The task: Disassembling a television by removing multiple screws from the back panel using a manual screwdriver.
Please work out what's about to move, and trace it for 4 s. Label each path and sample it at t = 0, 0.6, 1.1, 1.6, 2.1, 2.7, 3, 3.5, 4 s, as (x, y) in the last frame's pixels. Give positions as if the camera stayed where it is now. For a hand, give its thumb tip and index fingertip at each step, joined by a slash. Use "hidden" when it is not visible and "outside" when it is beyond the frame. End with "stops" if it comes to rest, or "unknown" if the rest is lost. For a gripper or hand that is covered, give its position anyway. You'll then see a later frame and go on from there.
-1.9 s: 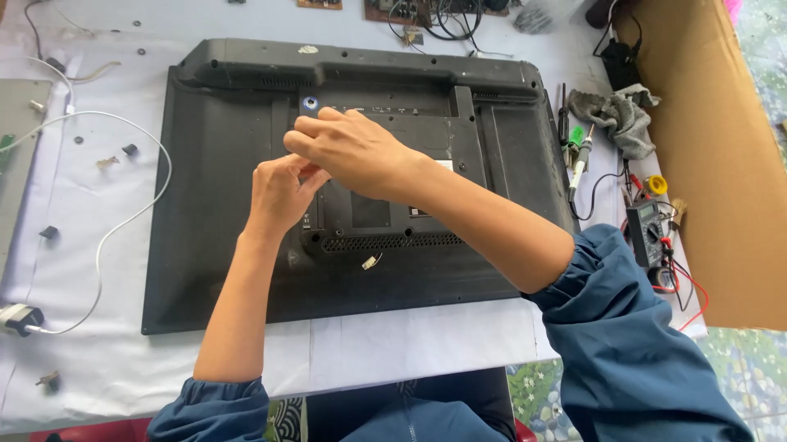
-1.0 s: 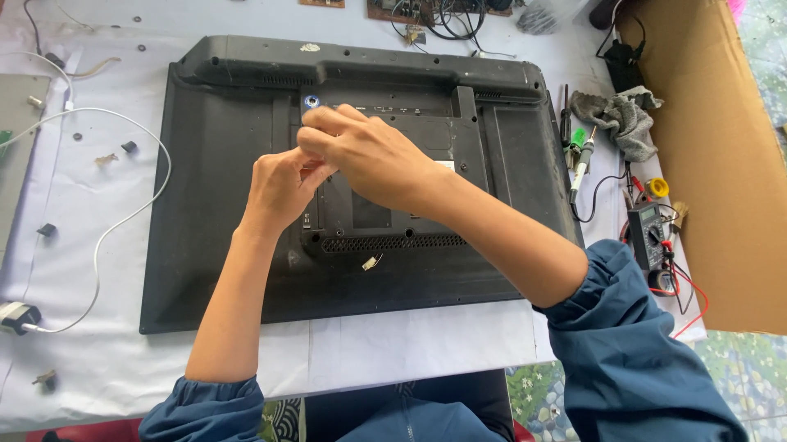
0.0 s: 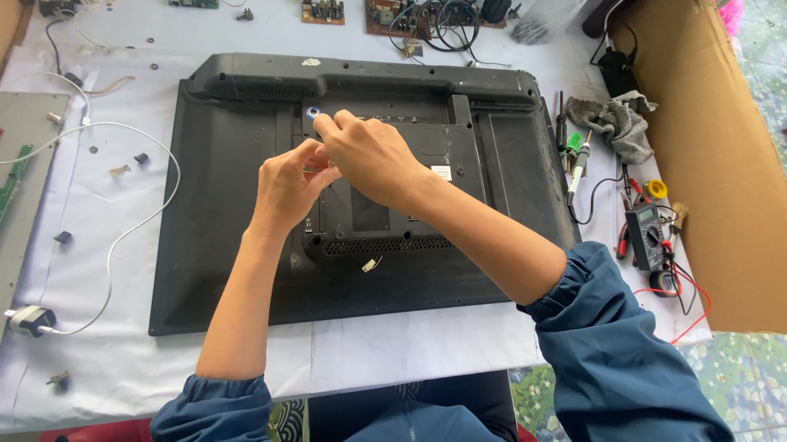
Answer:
clear-handled tester screwdriver: hidden (324, 158) (412, 141) (421, 149) (475, 221) (558, 253) (558, 249) (520, 227) (519, 173)
small dark screw: hidden hidden hidden hidden hidden (124, 171) (122, 178) (118, 192) (114, 209)
left hand: (338, 170)/(331, 164) (324, 190)/(326, 182) (310, 182)/(318, 183) (319, 188)/(321, 187) (322, 188)/(318, 195) (111, 172)/(103, 169) (105, 214)/(110, 209) (131, 170)/(125, 165) (448, 255)/(450, 222)
right hand: (339, 160)/(333, 138) (329, 153)/(325, 157) (415, 135)/(412, 128) (427, 144)/(424, 131) (492, 219)/(494, 214) (586, 260)/(598, 254) (589, 258)/(602, 253) (571, 227)/(577, 219) (536, 166)/(544, 166)

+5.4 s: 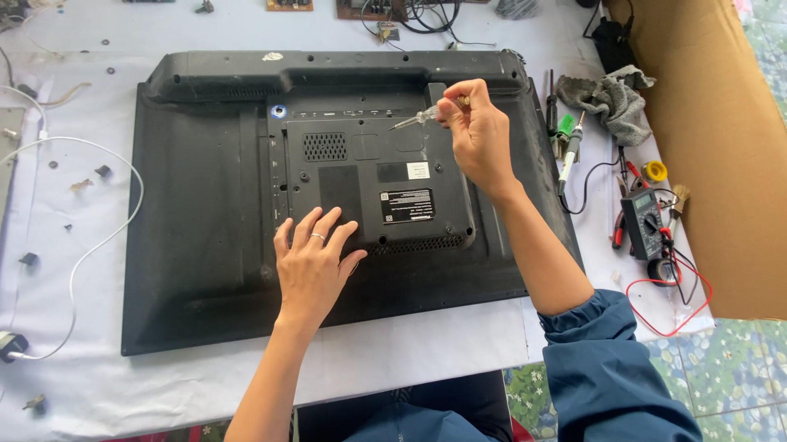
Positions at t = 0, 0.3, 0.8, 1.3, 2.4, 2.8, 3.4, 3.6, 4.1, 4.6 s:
clear-handled tester screwdriver: (428, 114) (470, 126) (483, 231) (513, 242) (409, 213) (367, 201) (305, 216) (319, 230) (388, 96) (387, 94)
left hand: (361, 251)/(353, 226) (337, 261)/(271, 210) (315, 246)/(296, 226) (321, 249)/(294, 225) (298, 259)/(292, 239) (302, 259)/(292, 241) (311, 252)/(293, 232) (314, 240)/(315, 244) (327, 232)/(309, 205) (348, 233)/(336, 210)
right hand: (441, 99)/(446, 98) (516, 93)/(507, 96) (466, 252)/(477, 219) (507, 190)/(510, 181) (378, 252)/(373, 229) (392, 126)/(391, 131) (282, 213)/(277, 194) (298, 237)/(306, 228) (380, 91)/(382, 89) (378, 86)/(386, 86)

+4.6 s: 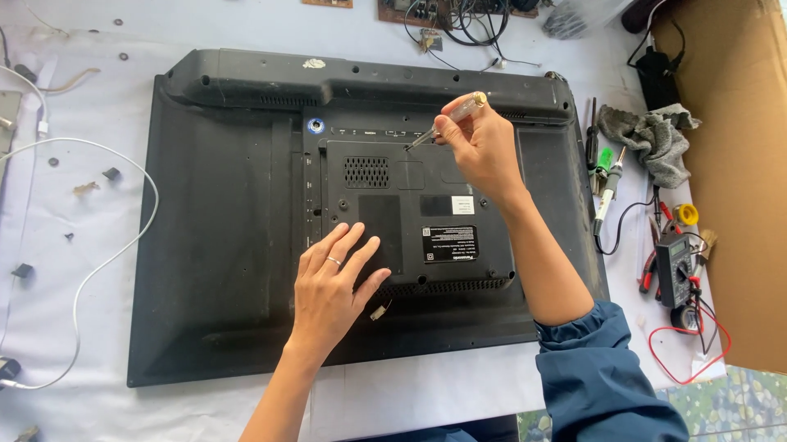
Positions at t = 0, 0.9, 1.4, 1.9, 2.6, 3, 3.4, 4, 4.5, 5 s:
clear-handled tester screwdriver: (445, 124) (549, 124) (547, 188) (572, 276) (563, 279) (541, 279) (529, 284) (533, 264) (458, 309) (424, 322)
white connector with short wires: (378, 313) (378, 313) (378, 313) (378, 313) (378, 313) (378, 313) (378, 313) (378, 313) (381, 320) (398, 302)
left hand: (387, 270)/(376, 244) (390, 133)/(382, 149) (382, 138)/(378, 154) (387, 139)/(378, 149) (444, 295)/(446, 257) (450, 295)/(460, 274) (452, 290)/(463, 270) (392, 332)/(361, 313) (388, 314)/(389, 319) (403, 333)/(371, 292)
right hand: (437, 116)/(444, 115) (560, 110)/(556, 115) (545, 181)/(547, 180) (580, 266)/(585, 272) (552, 274)/(559, 273) (521, 287)/(526, 286) (511, 284)/(512, 286) (512, 260)/(528, 260) (466, 312)/(454, 303) (408, 306)/(406, 311)

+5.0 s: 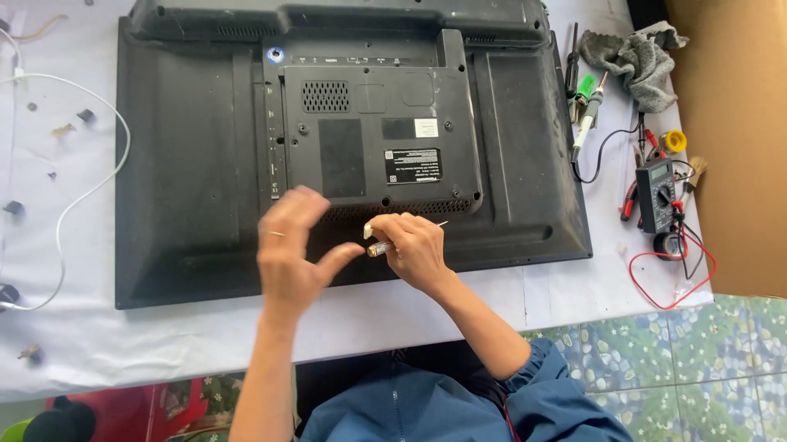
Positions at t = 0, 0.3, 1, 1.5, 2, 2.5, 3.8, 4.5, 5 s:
black flat-screen television: (347, 146) (347, 146) (348, 154) (351, 205) (354, 208) (366, 200) (372, 231) stops
clear-handled tester screwdriver: (391, 244) (393, 246) (461, 2) (474, 52) (484, 103) (497, 111) (339, 37) (330, 21) (336, 43)
white connector with short wires: (368, 230) (374, 231) (359, 334) stops
left hand: (362, 245)/(326, 204) (326, 219)/(292, 200) (272, 18)/outside (293, 66)/(278, 29) (299, 100)/(285, 62) (306, 95)/(289, 57) (303, 88)/(285, 71) (333, 67)/(324, 67) (215, 206)/(208, 182)
right hand: (375, 231)/(372, 235) (378, 230)/(376, 234) (450, 9)/outside (445, 59)/(457, 35) (457, 112)/(470, 73) (468, 127)/(476, 80) (311, 48)/(324, 54) (324, 39)/(326, 23) (334, 51)/(337, 39)

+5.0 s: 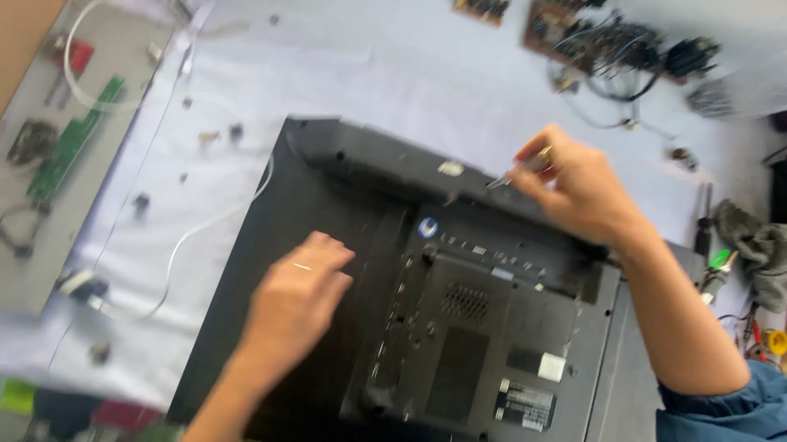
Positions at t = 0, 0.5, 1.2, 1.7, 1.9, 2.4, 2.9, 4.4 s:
black flat-screen television: (465, 338) (464, 331) (439, 318) (440, 332) (435, 332) (429, 340) stops
clear-handled tester screwdriver: (523, 169) hidden hidden outside outside outside outside outside
left hand: (340, 280)/(343, 254) outside/(200, 376) (270, 438)/(230, 422) (239, 434)/(227, 429) (229, 421)/(216, 418) (232, 406)/(236, 385) outside outside

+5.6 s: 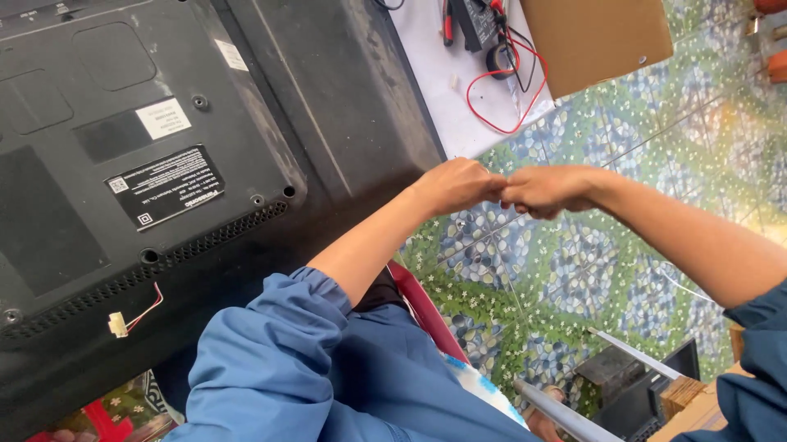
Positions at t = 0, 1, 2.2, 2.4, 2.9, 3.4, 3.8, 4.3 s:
clear-handled tester screwdriver: (505, 187) (477, 185) (471, 190) (460, 188) (463, 195) (422, 20) (402, 28) (402, 28)
left hand: (500, 200)/(498, 193) (476, 189)/(469, 192) (454, 155)/(479, 130) (452, 154)/(477, 129) (455, 147)/(476, 130) (412, 155)/(416, 131) (381, 188)/(388, 171) (382, 192)/(390, 169)
right hand: (499, 195)/(510, 212) (484, 199)/(502, 188) (487, 200)/(490, 201) (499, 192)/(498, 199) (496, 197)/(490, 191) (434, 56)/(432, 17) outside outside

